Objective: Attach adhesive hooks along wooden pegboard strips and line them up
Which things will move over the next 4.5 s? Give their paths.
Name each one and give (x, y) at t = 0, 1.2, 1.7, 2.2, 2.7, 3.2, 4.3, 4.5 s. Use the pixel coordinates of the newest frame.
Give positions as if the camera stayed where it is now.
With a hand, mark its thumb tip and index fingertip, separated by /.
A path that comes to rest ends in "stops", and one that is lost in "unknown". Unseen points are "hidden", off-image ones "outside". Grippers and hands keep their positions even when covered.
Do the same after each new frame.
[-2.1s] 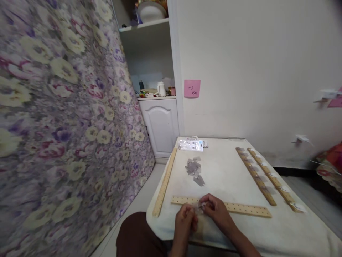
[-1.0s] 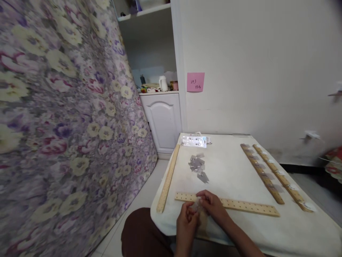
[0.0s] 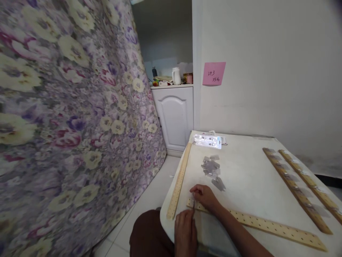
left hand: (193, 222)/(196, 212) (188, 227)/(192, 207) (188, 228)/(192, 207) (187, 227)/(192, 207) (188, 225)/(192, 206) (190, 225)/(194, 213) (187, 224)/(194, 212) (187, 225)/(193, 213)
right hand: (195, 194)/(191, 193) (194, 196)/(190, 192) (194, 200)/(190, 192) (193, 198)/(190, 191) (206, 198)/(201, 193) (238, 221)/(232, 212) (228, 189)/(224, 189) (231, 187)/(228, 188)

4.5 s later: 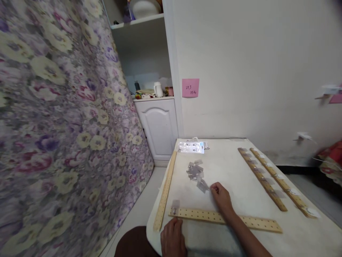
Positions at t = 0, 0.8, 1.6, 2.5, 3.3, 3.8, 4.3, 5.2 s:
clear adhesive hook: (203, 187) (202, 190) (200, 217) (201, 231) (199, 226) (189, 212) stops
left hand: (175, 235)/(181, 221) (176, 235)/(182, 222) (196, 219)/(196, 226) (199, 223)/(198, 232) (195, 226)/(194, 237) (186, 231)/(190, 227) (186, 237)/(188, 221) (185, 242)/(189, 220)
right hand: (213, 189)/(211, 190) (207, 192)/(207, 196) (210, 219)/(205, 222) (201, 225)/(202, 222) (199, 219)/(200, 216) (189, 205)/(189, 205) stops

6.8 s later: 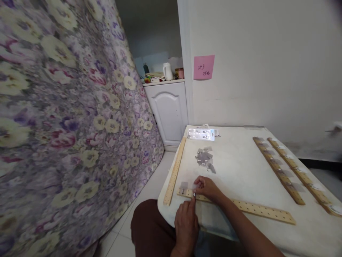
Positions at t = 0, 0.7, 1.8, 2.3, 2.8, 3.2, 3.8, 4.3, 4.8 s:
clear adhesive hook: hidden hidden (218, 168) (220, 182) (217, 204) (212, 198) (208, 194) stops
left hand: (190, 216)/(194, 198) (189, 215)/(194, 199) (189, 213)/(195, 204) (194, 216)/(198, 209) (222, 208)/(216, 203) (214, 208)/(207, 203) (209, 218)/(210, 203) (208, 222)/(209, 202) (207, 223)/(209, 202)
right hand: (195, 192)/(195, 186) (199, 184)/(198, 185) (221, 168)/(220, 164) (226, 177)/(223, 175) (219, 195)/(216, 194) (214, 192)/(210, 189) (211, 190)/(206, 188) stops

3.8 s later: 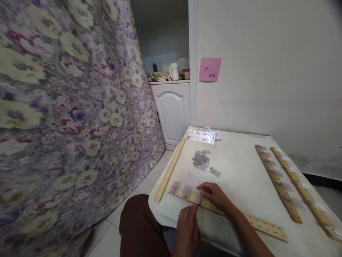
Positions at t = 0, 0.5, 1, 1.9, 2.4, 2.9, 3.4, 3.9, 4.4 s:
left hand: (195, 221)/(199, 206) (194, 225)/(199, 205) stops
right hand: (202, 193)/(198, 190) (201, 193)/(197, 190) (201, 193)/(197, 190) (200, 195)/(197, 190) (199, 197)/(197, 190) (199, 197)/(197, 190) (199, 197)/(197, 189) (199, 194)/(197, 188) (219, 208)/(218, 200)

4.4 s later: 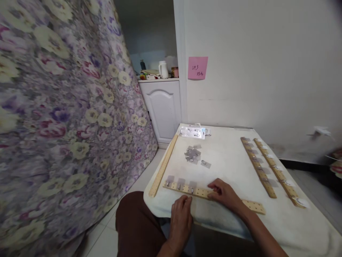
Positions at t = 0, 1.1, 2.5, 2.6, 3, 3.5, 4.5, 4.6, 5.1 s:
clear adhesive hook: (206, 164) (206, 164) (213, 183) (209, 184) (203, 185) stops
left hand: (186, 214)/(192, 198) (186, 214)/(193, 202) (186, 214)/(193, 202) (187, 215)/(194, 202) (197, 210)/(202, 196) stops
right hand: (210, 195)/(209, 188) (209, 191)/(209, 185) (213, 177)/(210, 178) (210, 179)/(207, 180) (204, 179)/(200, 181) (202, 180)/(198, 181) (203, 183)/(199, 180) stops

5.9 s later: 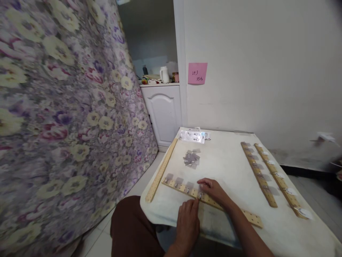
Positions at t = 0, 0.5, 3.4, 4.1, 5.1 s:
clear adhesive hook: hidden hidden (209, 175) (207, 193) (216, 192)
right hand: (201, 186)/(198, 184) (200, 191)/(198, 186) (215, 174)/(215, 177) (215, 199)/(207, 196) (220, 186)/(221, 191)

